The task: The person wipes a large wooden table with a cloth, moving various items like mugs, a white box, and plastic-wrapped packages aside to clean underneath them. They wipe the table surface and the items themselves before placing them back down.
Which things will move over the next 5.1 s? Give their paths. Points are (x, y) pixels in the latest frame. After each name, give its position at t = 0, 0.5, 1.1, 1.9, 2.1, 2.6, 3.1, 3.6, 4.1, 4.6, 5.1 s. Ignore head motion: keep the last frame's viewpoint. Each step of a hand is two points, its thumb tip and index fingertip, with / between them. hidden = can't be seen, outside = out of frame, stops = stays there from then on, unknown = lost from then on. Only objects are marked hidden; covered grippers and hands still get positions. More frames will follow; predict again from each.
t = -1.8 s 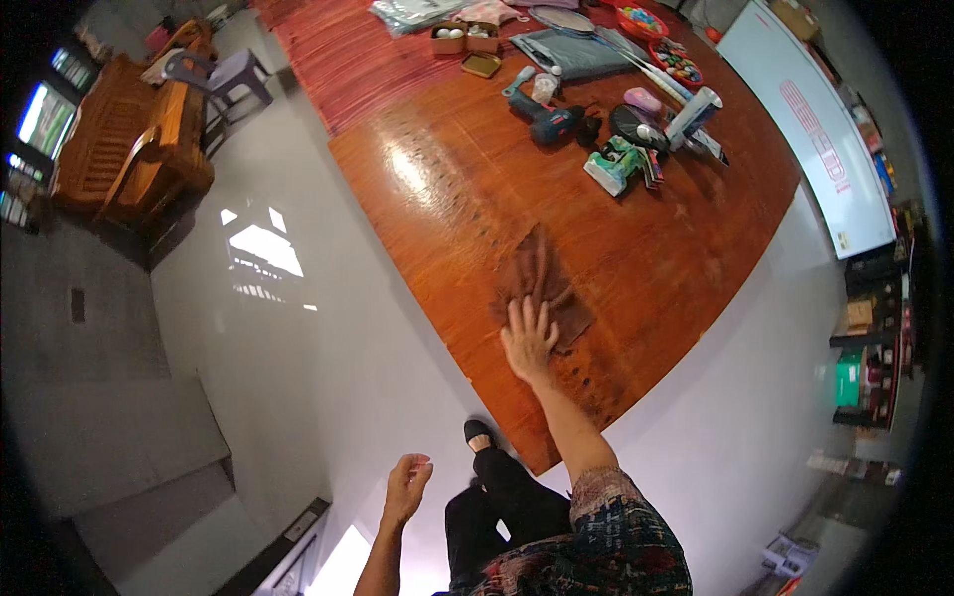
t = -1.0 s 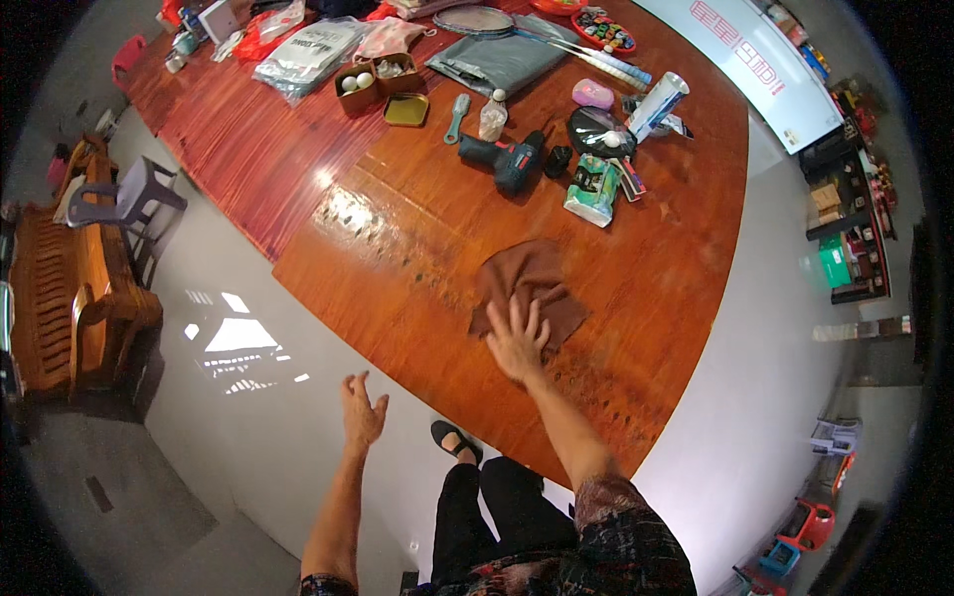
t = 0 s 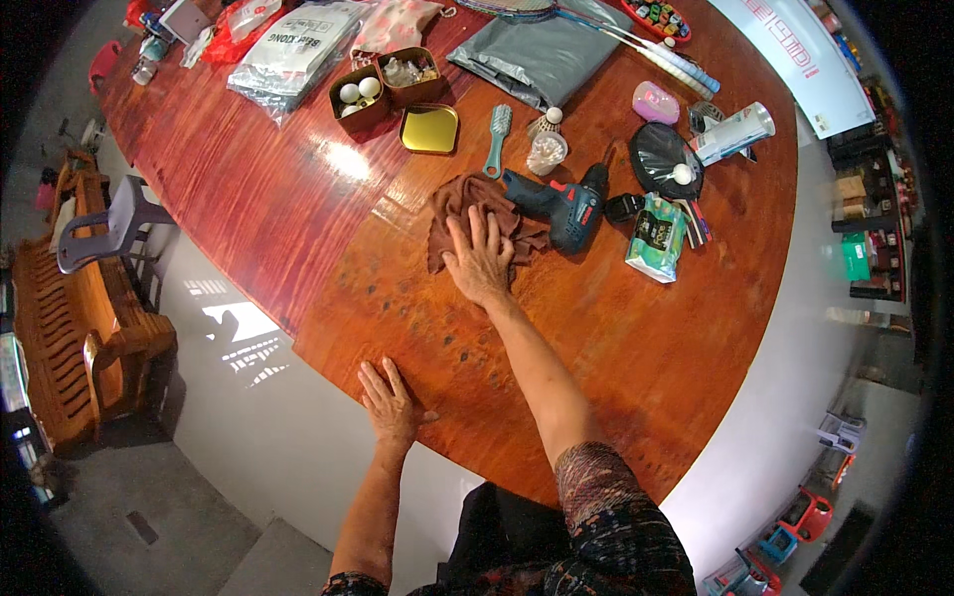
brown cloth: (480, 221) (568, 299) (461, 257) (381, 204) (343, 251) (474, 328) (407, 360) (358, 291) (590, 350) (483, 276) (389, 178)
left hand: (435, 416)/(384, 360) (439, 418)/(386, 361) (439, 420)/(385, 363) (448, 418)/(396, 361) (446, 418)/(393, 362) (408, 426)/(369, 378) (370, 407)/(335, 385) (350, 416)/(322, 392) (359, 389)/(329, 347) (342, 374)/(299, 309) (337, 374)/(299, 300)
right hand: (448, 257)/(451, 221) (531, 328)/(541, 296) (457, 319)/(438, 297) (374, 255)/(360, 226) (346, 309)/(325, 292) (462, 384)/(449, 360) (403, 426)/(385, 406) (345, 338)/(334, 309) (552, 371)/(579, 348) (443, 316)/(455, 279) (362, 215)/(365, 180)

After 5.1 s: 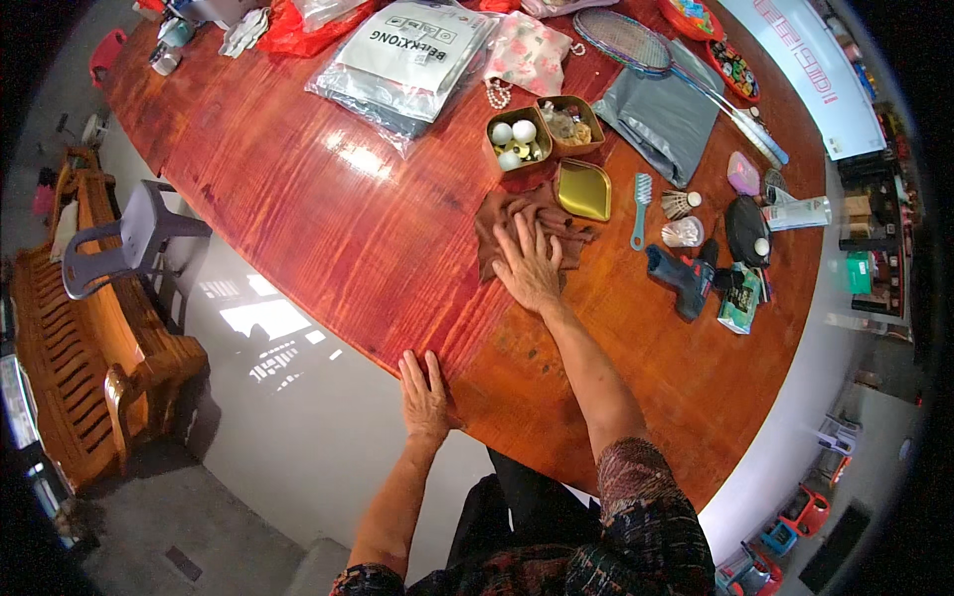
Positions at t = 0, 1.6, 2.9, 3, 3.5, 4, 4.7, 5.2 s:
brown cloth: (528, 228) (442, 310) (326, 235) (329, 266) (248, 198) (247, 179) (204, 150) (219, 66)
left hand: (464, 422)/(427, 354) (346, 374)/(321, 332) (301, 304)/(280, 256) (297, 298)/(277, 254) (243, 278)/(227, 245) (206, 281)/(197, 255) (181, 188)/(168, 166) (186, 177)/(168, 156)
right hand: (496, 264)/(500, 226) (423, 348)/(410, 318) (327, 291)/(314, 269) (328, 316)/(311, 294) (246, 245)/(231, 225) (242, 232)/(229, 203) (194, 186)/(184, 173) (202, 100)/(198, 84)

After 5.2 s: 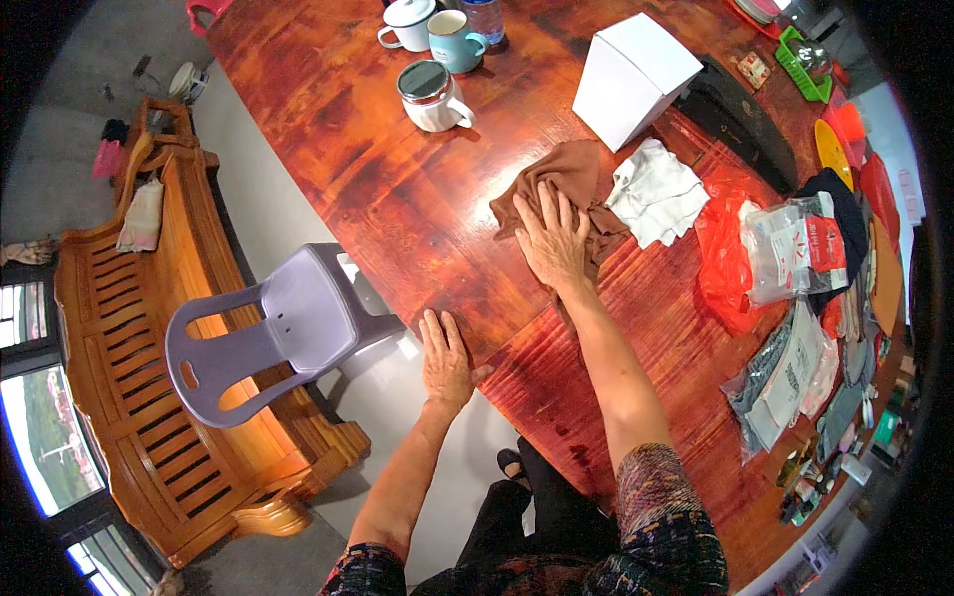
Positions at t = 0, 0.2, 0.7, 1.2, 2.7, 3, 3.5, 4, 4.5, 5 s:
brown cloth: (563, 194) (500, 219) (507, 368) (491, 267) (562, 141) (443, 97) (499, 174) (500, 148) stops
white mug: (432, 104) (432, 104) (432, 104) (432, 104) (445, 115) (418, 158) (448, 175) (468, 188) (477, 210) (454, 182)
round mirrored mug lid: (423, 80) (423, 80) (423, 80) (423, 80) (430, 103) (411, 142) (428, 164) (458, 163) (454, 162) (447, 149)
left hand: (489, 370)/(445, 315) (480, 363)/(441, 312) (457, 331)/(424, 304) (465, 332)/(440, 300) (454, 142)/(419, 94) (445, 176)/(407, 132) (456, 209)/(428, 151) (466, 218)/(454, 139) (484, 256)/(485, 246) (459, 216)/(469, 213)
right hand: (517, 236)/(515, 202) (469, 269)/(458, 241) (514, 400)/(502, 384) (492, 314)/(493, 277) (569, 169)/(576, 159) (448, 143)/(451, 131) (511, 194)/(514, 173) (455, 210)/(475, 144) (452, 209)/(477, 142) (444, 191)/(461, 124)

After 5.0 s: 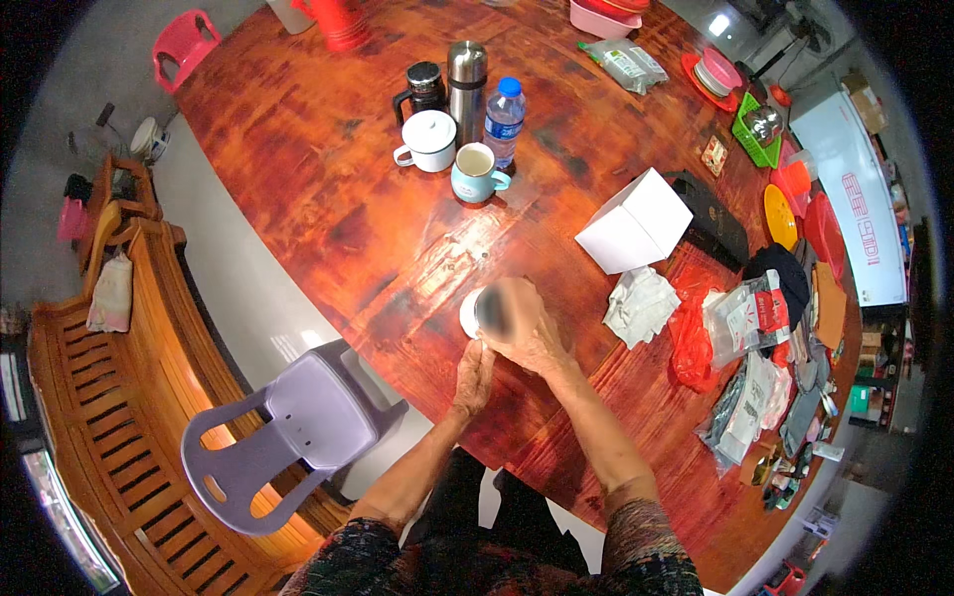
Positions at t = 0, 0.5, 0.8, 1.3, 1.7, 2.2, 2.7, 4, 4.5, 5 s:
brown cloth: (541, 310) (541, 310) (541, 310) (541, 310) (506, 305) (518, 216) (565, 279) (524, 380) (571, 341) (537, 320)
white mug: (479, 314) (527, 324) (560, 347) (530, 372) (449, 348) (496, 265) (524, 234) (544, 199) stops
round mirrored mug lid: (496, 310) (571, 330) (604, 362) (575, 382) (451, 340) (495, 259) (525, 229) (552, 186) stops
white cardboard box: (635, 222) (635, 222) (635, 222) (635, 222) (635, 222) (635, 222) (635, 222) (641, 216) (537, 331) (476, 358)
left hand: (488, 346)/(494, 341) (538, 365)/(535, 359) (563, 386)/(560, 383) (528, 398)/(532, 393) (428, 370)/(433, 385) (467, 282)/(469, 300) (493, 243)/(494, 261) (643, 262)/(644, 186) (532, 369)/(528, 302) (473, 400)/(414, 338)
right hand: (481, 332)/(496, 276) (546, 354)/(581, 292) (580, 389)/(613, 319) (570, 392)/(592, 335) (520, 345)/(517, 319) (520, 251)/(522, 224) (539, 313)/(557, 288) (529, 409)/(531, 390) (562, 385)/(581, 357) (517, 341)/(535, 321)

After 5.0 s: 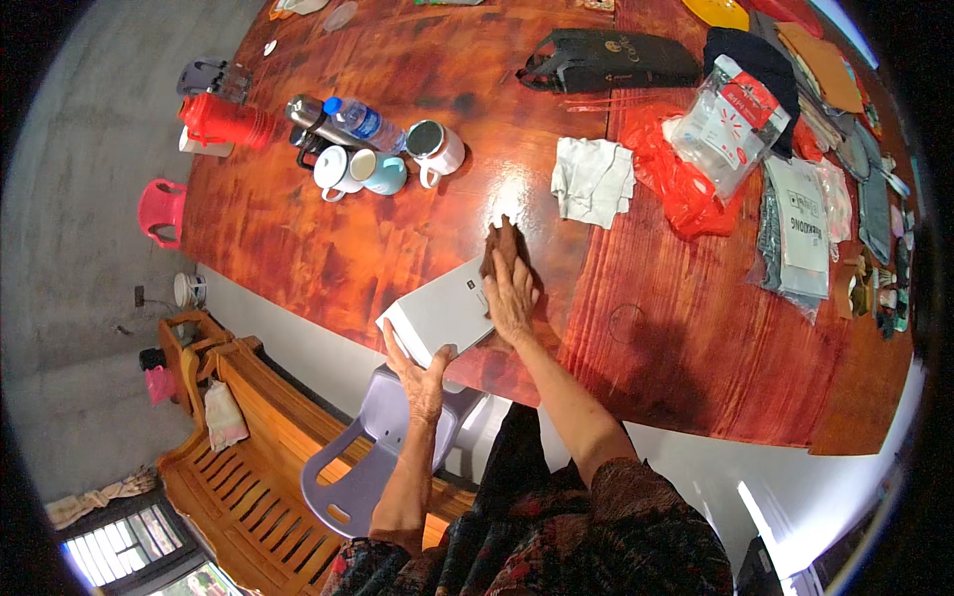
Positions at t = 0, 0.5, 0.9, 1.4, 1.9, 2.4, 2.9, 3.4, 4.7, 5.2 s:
brown cloth: (504, 250) (399, 285) (515, 280) (427, 329) (510, 298) (492, 362) (539, 315) (523, 308) (576, 280) (532, 298)
white cardboard box: (443, 313) (458, 304) (477, 337) (506, 332) (505, 364) (537, 389) (544, 387) (525, 367) (557, 326) (570, 323)
left hand: (450, 350)/(383, 322) (457, 348)/(390, 309) (478, 400)/(441, 347) (501, 408)/(474, 353) (496, 418)/(491, 370) (526, 441)/(558, 437) (535, 433)/(570, 427) (549, 402)/(528, 345) (536, 366)/(531, 260) (558, 369)/(548, 302)
right hand: (487, 279)/(499, 252) (423, 333)/(405, 310) (513, 283)/(504, 273) (456, 367)/(433, 338) (512, 292)/(507, 295) (503, 371)/(501, 363) (557, 335)/(551, 328) (540, 364)/(530, 327) (593, 298)/(596, 269) (546, 344)/(546, 313)

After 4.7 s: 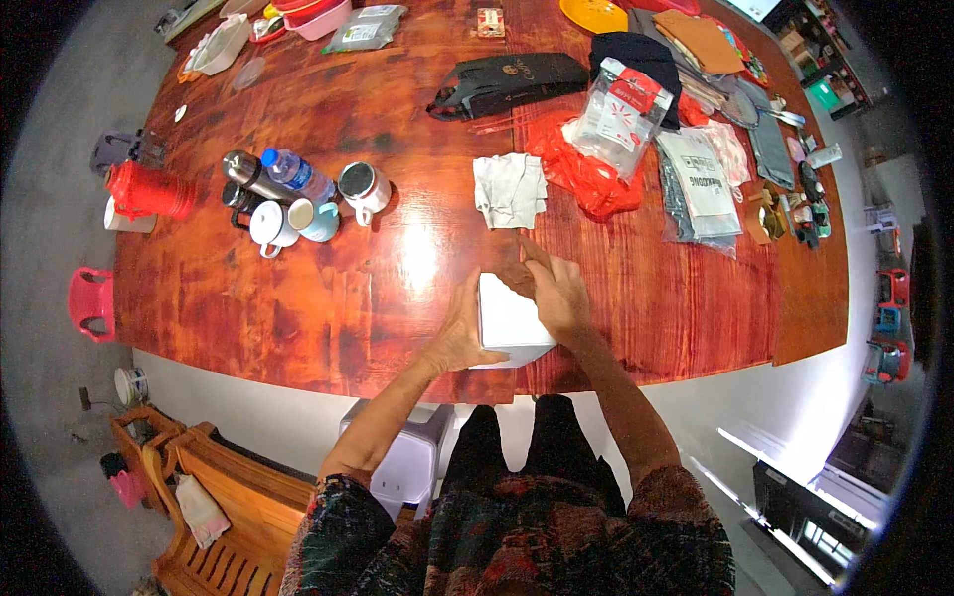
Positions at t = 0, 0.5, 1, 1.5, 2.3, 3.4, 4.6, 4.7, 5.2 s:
brown cloth: (519, 274) (488, 296) (606, 333) (566, 272) (540, 273) (594, 378) (532, 346) (517, 329) (539, 314)
white cardboard box: (513, 317) (522, 313) (542, 317) (545, 312) (470, 289) (465, 464) (508, 439) (503, 442) (475, 439)
left hand: (504, 359)/(476, 267) (523, 356)/(498, 301) (559, 348)/(533, 295) (568, 340)/(537, 284) (481, 317)/(403, 280) (409, 512)/(393, 334) (482, 458)/(415, 324) (500, 481)/(419, 354) (460, 449)/(398, 352)
right hand: (536, 287)/(532, 261) (510, 333)/(502, 307) (547, 339)/(551, 308) (566, 297)/(565, 270) (537, 350)/(535, 323) (597, 424)/(608, 378) (567, 352)/(521, 319) (553, 346)/(513, 313) (558, 367)/(506, 325)

